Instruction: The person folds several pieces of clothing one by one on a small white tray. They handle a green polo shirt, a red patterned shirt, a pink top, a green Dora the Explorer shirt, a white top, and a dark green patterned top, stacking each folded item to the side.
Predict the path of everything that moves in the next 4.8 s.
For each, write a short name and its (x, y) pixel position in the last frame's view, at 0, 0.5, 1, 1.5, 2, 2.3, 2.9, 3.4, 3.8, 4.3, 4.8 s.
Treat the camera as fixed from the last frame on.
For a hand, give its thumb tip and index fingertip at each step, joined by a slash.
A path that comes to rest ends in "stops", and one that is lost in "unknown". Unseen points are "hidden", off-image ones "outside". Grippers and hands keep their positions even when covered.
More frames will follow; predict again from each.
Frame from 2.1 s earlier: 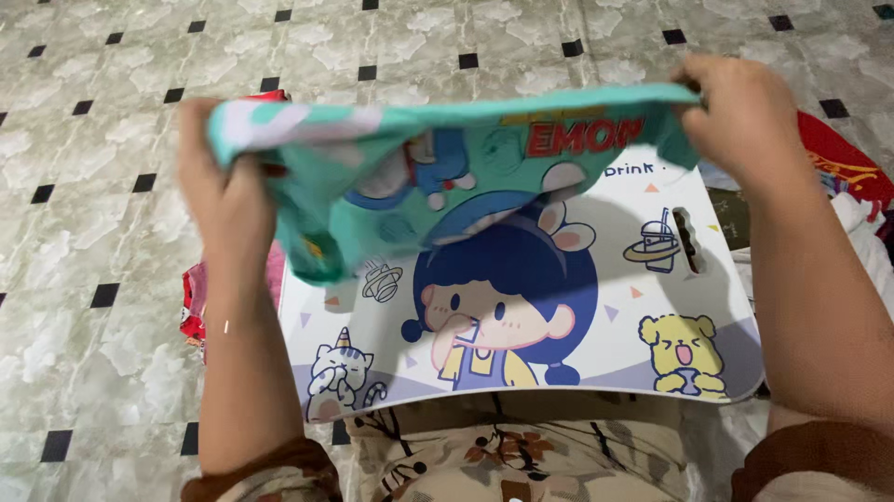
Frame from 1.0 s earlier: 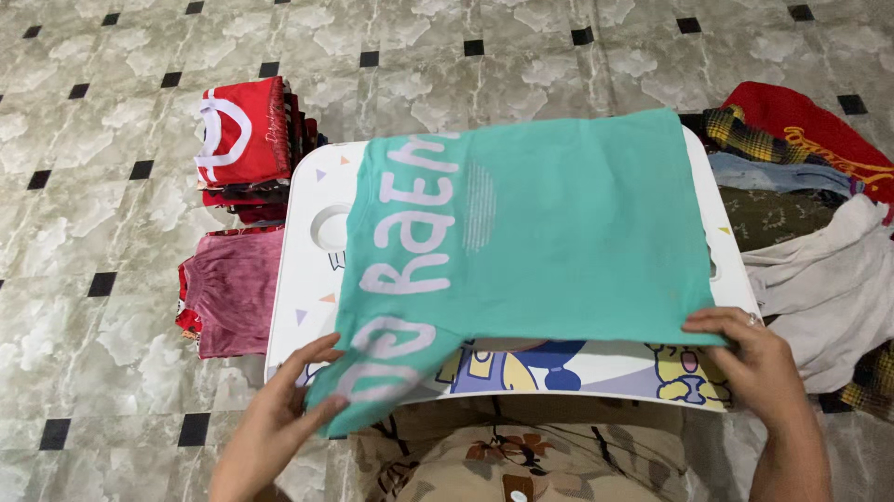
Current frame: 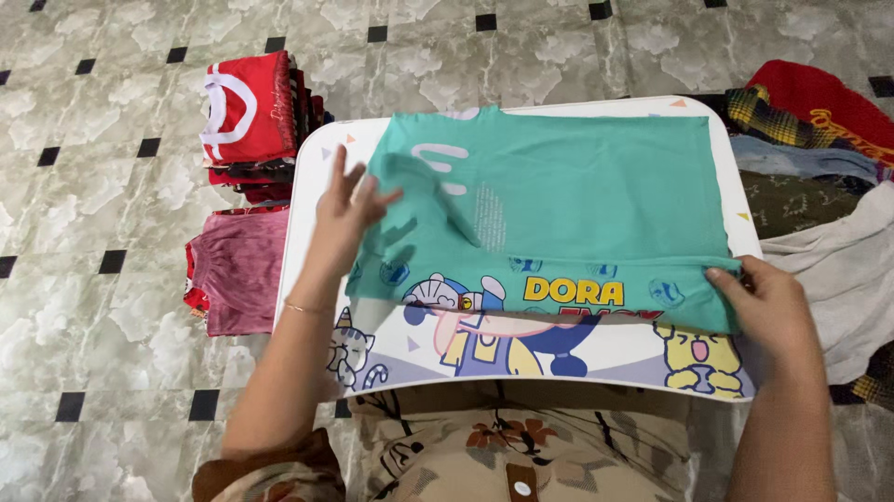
teal Doraemon T-shirt: (538, 216) (544, 212) (538, 214) (533, 229) (539, 237) (533, 237) (535, 239) (535, 239) (540, 245) (535, 259) (528, 267)
left hand: (370, 178)/(341, 147) (372, 291)/(334, 250) (364, 301)/(365, 268) (340, 340)/(348, 322) (507, 322)/(465, 265) (478, 313)/(421, 267) (468, 287)/(441, 239) (453, 198)/(433, 158) (403, 129)/(385, 116) (366, 185)/(360, 170) (387, 222)/(361, 200)
right hand: (710, 274)/(718, 274) (731, 320)/(782, 264) (711, 343)/(725, 303) (732, 350)/(715, 328) (546, 354)/(545, 310) (617, 330)/(638, 275) (634, 300)/(655, 248) (637, 233)/(643, 193) (653, 154)/(658, 139) (710, 214)/(709, 199) (639, 269)/(649, 221)

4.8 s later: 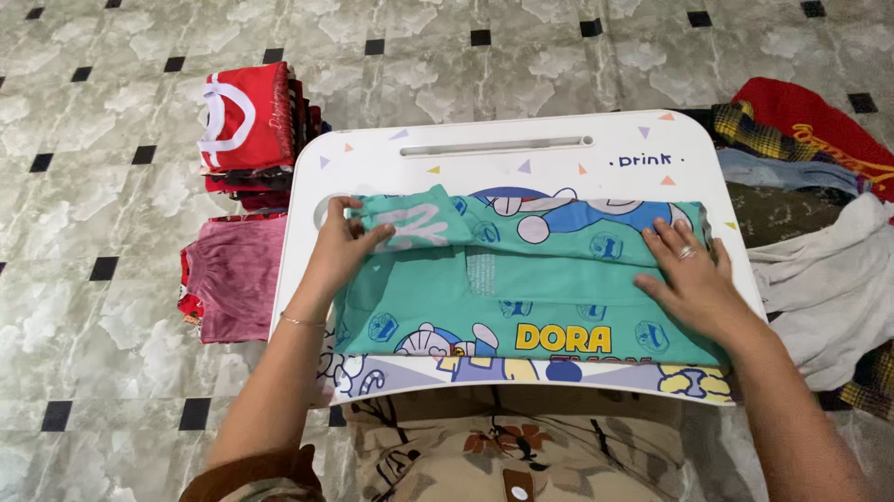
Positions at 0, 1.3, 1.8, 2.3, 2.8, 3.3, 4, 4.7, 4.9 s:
teal Doraemon T-shirt: (528, 276) (525, 276) (530, 273) (536, 272) (533, 263) (465, 270) stops
left hand: (388, 230)/(362, 208) (422, 290)/(415, 233) (472, 303)/(445, 240) (503, 321)/(482, 255) (502, 315)/(485, 258) (473, 322)/(460, 263) (493, 343)/(477, 295) (501, 304)/(478, 257) (503, 305)/(479, 257)
right hand: (637, 279)/(646, 232) (670, 259)/(702, 247) (674, 259)/(715, 261) (693, 247)/(718, 257) (677, 206)/(667, 197) (478, 257)/(488, 218) (553, 300)/(555, 269) (567, 360)/(574, 342) (544, 331)/(548, 273)

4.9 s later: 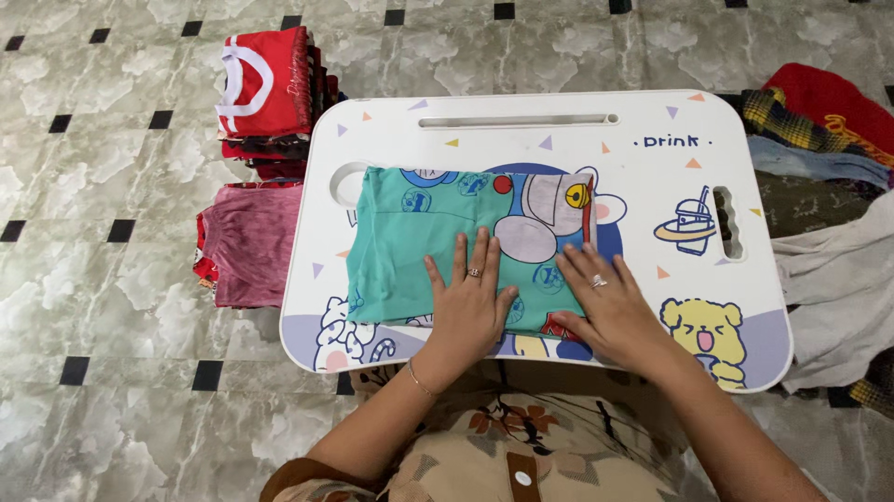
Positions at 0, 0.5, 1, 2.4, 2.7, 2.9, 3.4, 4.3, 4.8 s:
teal Doraemon T-shirt: (475, 251) (482, 248) (491, 250) (470, 233) (575, 182) (643, 102) (448, 229) (443, 237) (438, 246)
left hand: (514, 289)/(491, 240) (514, 302)/(500, 248) (541, 366)/(559, 339) (414, 234)/(356, 218) (415, 230)/(362, 214) (427, 229)/(415, 213) (404, 252)/(403, 245) (420, 275)/(380, 239) (404, 275)/(372, 264)
right hand: (555, 317)/(562, 258) (581, 330)/(568, 287) (634, 252)/(604, 230) (517, 209)/(534, 197) (615, 137)/(626, 108) (632, 78)/(650, 36) (408, 275)/(406, 247) (521, 193)/(518, 165) (522, 237)/(543, 222)

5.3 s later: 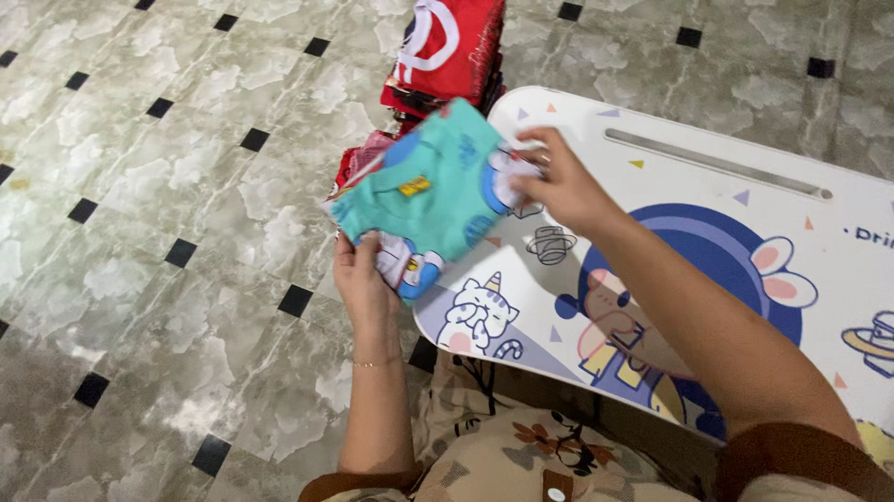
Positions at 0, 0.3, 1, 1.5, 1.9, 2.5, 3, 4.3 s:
teal Doraemon T-shirt: (426, 195) (364, 167) (396, 185) (402, 185) (394, 177) (410, 175) stops
left hand: (373, 236)/(361, 215) (353, 218)/(324, 208) (384, 234)/(361, 227) (381, 218)/(359, 225) (376, 203)/(358, 244) (356, 188)/(311, 221) (656, 235)/(628, 167) (660, 173)/(716, 216)
right hand: (514, 183)/(518, 139) (447, 131)/(455, 77) (574, 171)/(592, 139) (571, 176)/(590, 142) (570, 176)/(590, 143) (610, 206)/(621, 174) (796, 342)/(803, 321) (697, 380)/(672, 342)

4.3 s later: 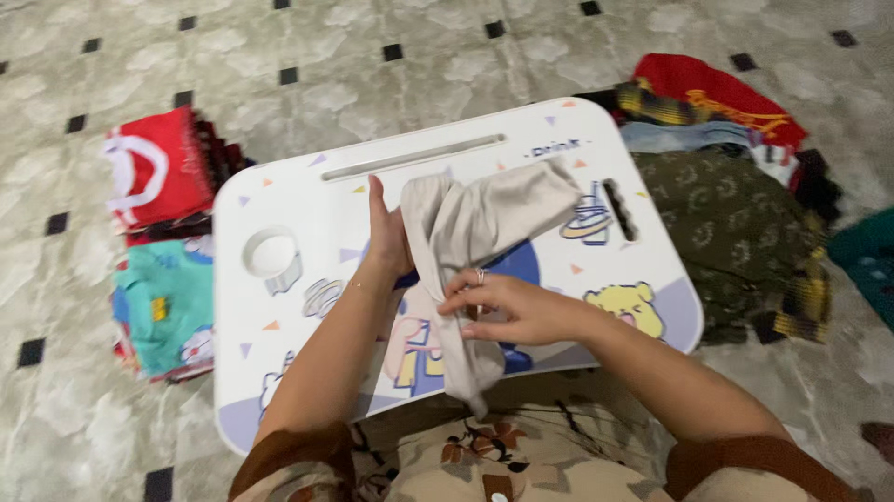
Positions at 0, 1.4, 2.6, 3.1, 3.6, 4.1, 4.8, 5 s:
off-white shorts: (461, 251) (378, 275) (400, 246) (397, 249) (404, 280) (402, 253) (398, 232) (402, 127)
left hand: (378, 183)/(445, 189) (308, 250)/(290, 255) (298, 261)/(280, 247) (281, 312)/(287, 296) (260, 380)/(272, 367) (276, 282)/(275, 288) (277, 263)/(263, 255) (265, 197)/(252, 185)
right hand: (464, 336)/(440, 315) (455, 162)/(444, 150) (482, 336)/(475, 318) (549, 352)/(530, 341) (598, 288)/(587, 278) (439, 145)/(441, 140) (470, 125)/(473, 116) (529, 37)/(533, 30)

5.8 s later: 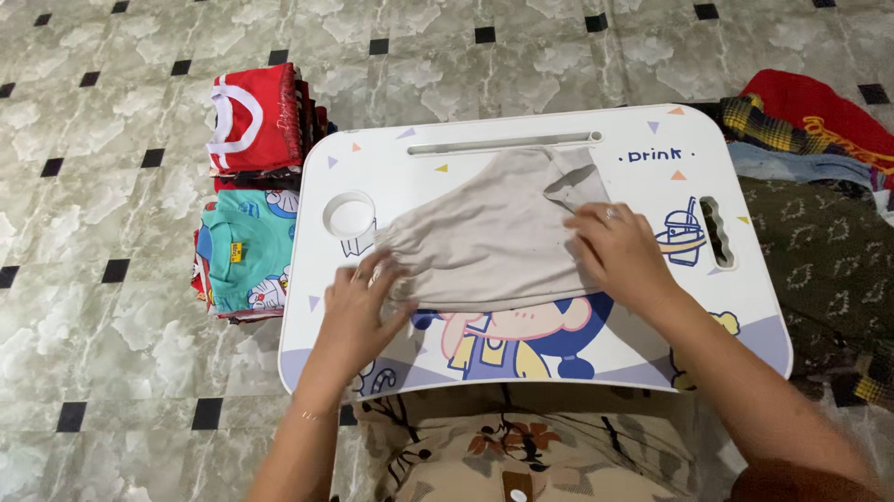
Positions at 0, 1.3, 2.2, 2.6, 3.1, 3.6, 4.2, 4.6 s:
off-white shorts: (496, 240) (503, 233) (515, 243) (544, 232) (562, 235) (505, 226) (510, 231) (529, 230)
left hand: (412, 305)/(406, 274) (566, 297)/(541, 221) (401, 264)/(385, 239) (492, 198)/(468, 187) (516, 219)/(521, 198) (505, 264)/(487, 232) (477, 245)/(450, 197) (484, 237)/(458, 219)
right hand: (574, 243)/(570, 223) (587, 245)/(619, 196) (518, 331)/(527, 271) (544, 284)/(544, 245) (596, 278)/(635, 235) (556, 266)/(561, 221) (566, 269)/(576, 222) (579, 257)/(604, 239)

